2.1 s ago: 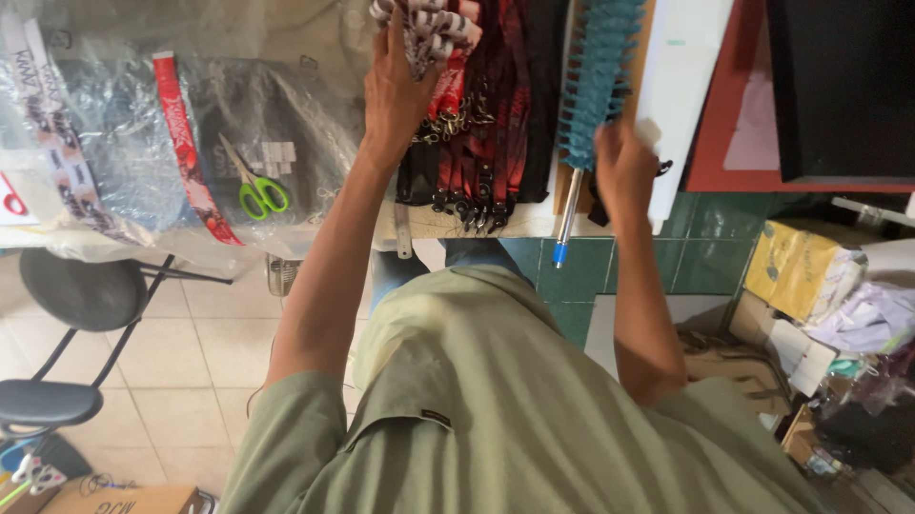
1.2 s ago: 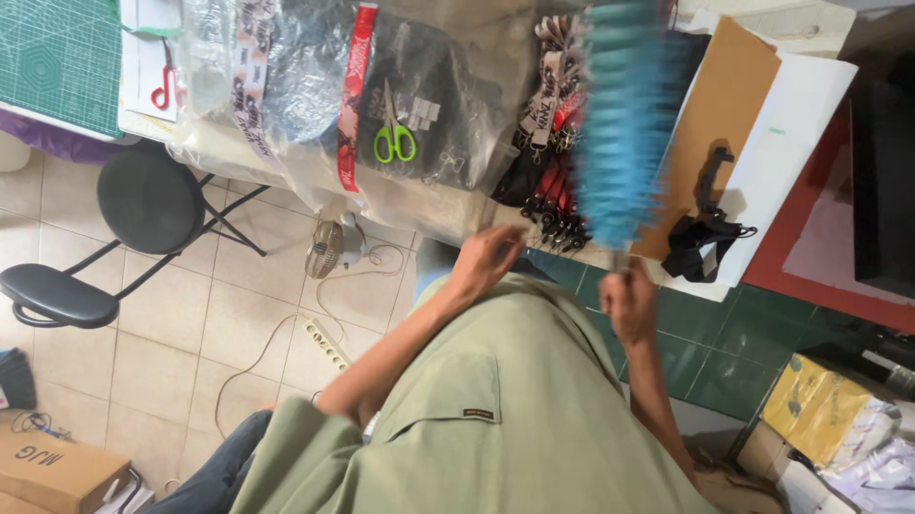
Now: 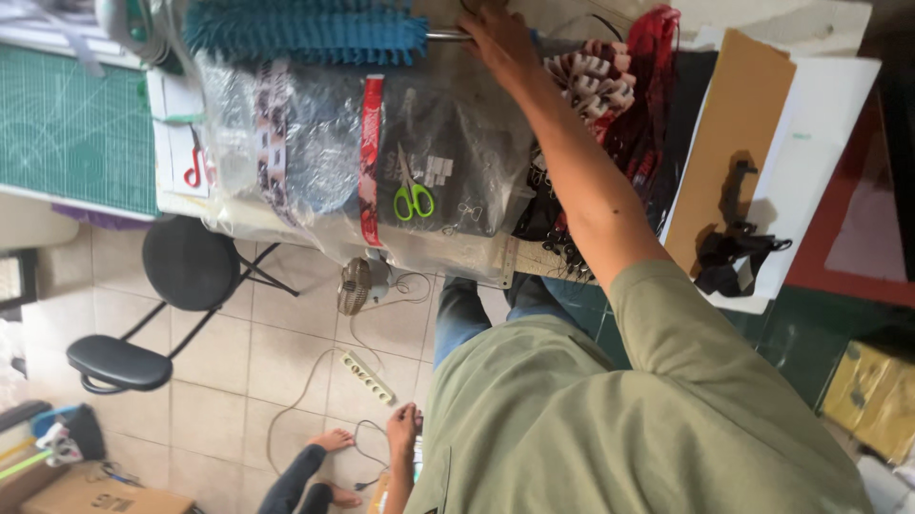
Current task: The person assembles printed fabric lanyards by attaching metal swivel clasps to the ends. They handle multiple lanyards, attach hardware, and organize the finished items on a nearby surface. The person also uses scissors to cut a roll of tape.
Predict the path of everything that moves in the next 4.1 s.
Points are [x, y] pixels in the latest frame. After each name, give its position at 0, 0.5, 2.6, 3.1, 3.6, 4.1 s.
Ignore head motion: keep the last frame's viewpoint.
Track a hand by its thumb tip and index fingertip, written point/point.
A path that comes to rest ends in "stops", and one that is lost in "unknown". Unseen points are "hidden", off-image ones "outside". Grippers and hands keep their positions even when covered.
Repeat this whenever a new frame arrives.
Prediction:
blue microfiber duster: [374, 40] [335, 39] stops
left hand: [416, 385]/[420, 385] [401, 330]/[401, 325] unknown

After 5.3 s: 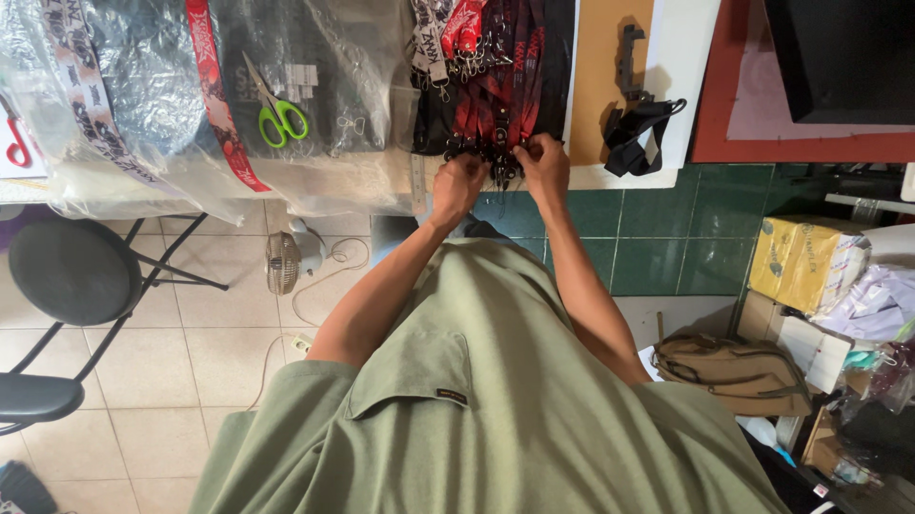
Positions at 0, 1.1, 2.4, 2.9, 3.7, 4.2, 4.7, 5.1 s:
dark red and black lanyard: hidden [538, 67] [601, 87] [633, 44] [591, 54] [587, 80] [588, 71] [586, 69]
left hand: [492, 159]/[483, 161] [490, 166]/[486, 161] outside unknown
right hand: [516, 144]/[528, 142] [534, 146]/[539, 142] [589, 240]/[584, 224] [583, 178]/[586, 169] [558, 175]/[584, 147] [583, 174]/[595, 154] [580, 162]/[588, 148] [564, 184]/[569, 173]

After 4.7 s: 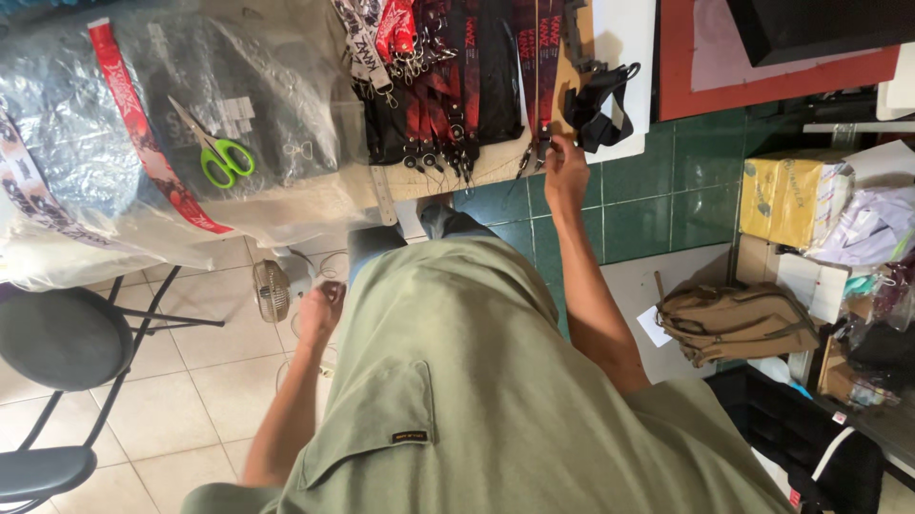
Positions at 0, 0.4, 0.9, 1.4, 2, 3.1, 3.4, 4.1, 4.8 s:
left hand: [350, 284]/[344, 282] [348, 274]/[348, 271] [347, 261]/[349, 257] [348, 262]/[347, 257] [365, 256]/[360, 261] [420, 155]/[401, 134] [417, 155]/[401, 134] [430, 171]/[419, 154] [440, 181]/[431, 158]
right hand: [549, 143]/[555, 127] [537, 168]/[540, 156] [467, 143]/[479, 133] [490, 137]/[491, 133] [469, 138]/[471, 132] [467, 141]/[473, 135] [460, 143]/[471, 135] [470, 141]/[480, 121] [474, 141]/[483, 123]

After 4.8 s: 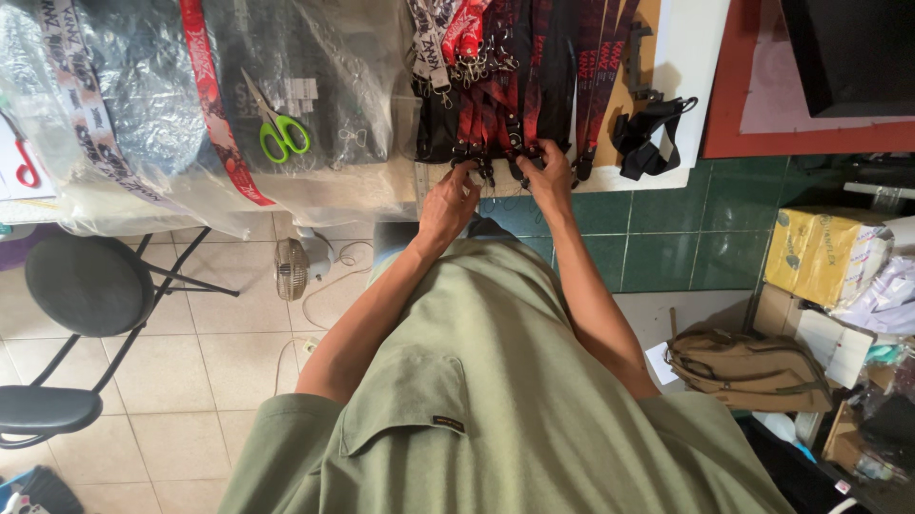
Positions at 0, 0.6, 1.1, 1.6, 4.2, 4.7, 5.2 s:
dark red and black lanyard: [599, 69] [599, 69] [599, 69] [599, 69] [648, 18] [666, 6] [673, 12]
left hand: [477, 188]/[473, 164] [475, 189]/[470, 167] [469, 183]/[468, 165] [444, 228]/[445, 219] unknown
right hand: [517, 153]/[528, 138] [507, 149]/[522, 137] [520, 152]/[529, 139] [599, 173]/[608, 166] [641, 162]/[634, 154] [645, 155]/[651, 142] [651, 150]/[662, 130]

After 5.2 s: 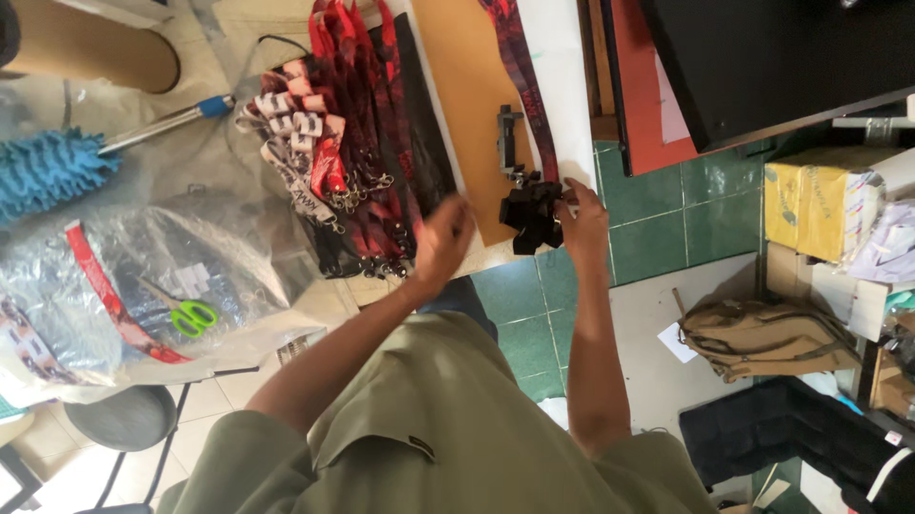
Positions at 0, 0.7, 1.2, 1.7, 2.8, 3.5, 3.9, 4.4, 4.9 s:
dark red and black lanyard: [528, 89] [459, 212] stops
dark red and black lanyard: [405, 157] [405, 157] [405, 157] [404, 191] [421, 190] [405, 201] [408, 195] [411, 185] hidden
left hand: [470, 211]/[467, 194] [396, 337]/[393, 326] [331, 359]/[329, 357] [335, 361]/[336, 354] [338, 359]/[339, 351] [341, 357]/[342, 349] [343, 356]/[343, 350] [340, 354]/[339, 346] [333, 382]/[332, 377]
right hand: [559, 203]/[565, 181] [532, 245]/[532, 233] [441, 225]/[447, 202] [421, 208]/[424, 201] [441, 242]/[454, 237] [435, 259]/[429, 236] [444, 260]/[429, 226] [437, 253]/[425, 228] [416, 236]/[412, 211]

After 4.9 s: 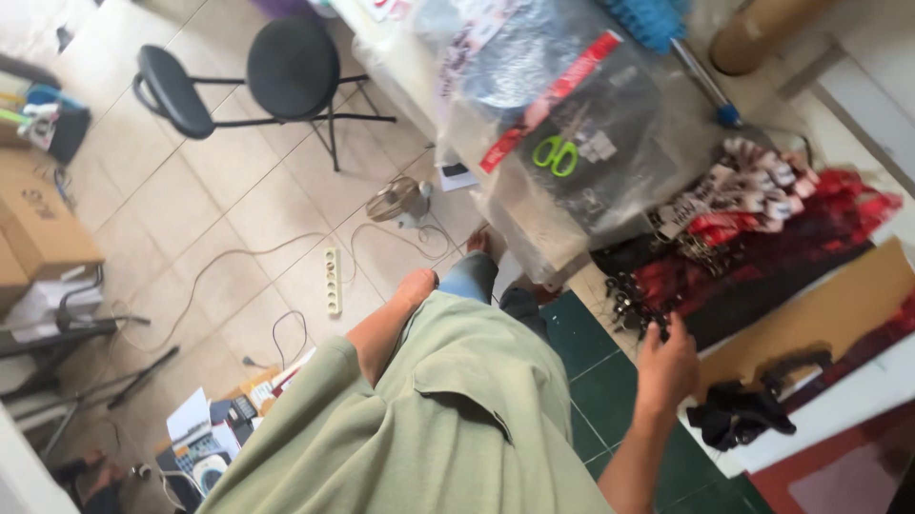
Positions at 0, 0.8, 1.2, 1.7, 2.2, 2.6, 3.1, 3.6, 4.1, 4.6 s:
red printed fabric strip: [543, 103] [543, 103] [531, 103] [464, 11] [483, 23] [483, 33] [460, 12] [438, 51] [396, 11] outside
white printed fabric strip: [472, 40] [472, 40] [472, 40] [472, 40] [464, 22] [460, 31] [449, 55] [466, 69] [418, 37] [392, 32]
left hand: [448, 286]/[446, 281] [357, 283]/[361, 283] [332, 266]/[337, 269] [369, 194]/[377, 196] [428, 69]/[421, 47] [452, 64]/[449, 56] [457, 60]/[468, 75] [401, 114]/[425, 128] [317, 274]/[313, 286] [265, 196]/[268, 202]
right hand: [652, 323]/[670, 310] [529, 186]/[530, 178] [550, 102]/[582, 88] [472, 6]/outside [481, 18]/[491, 25] [481, 28]/[483, 27] [470, 23]/[466, 25] [500, 7]/outside [422, 37]/[409, 24] [385, 34]/[385, 24]

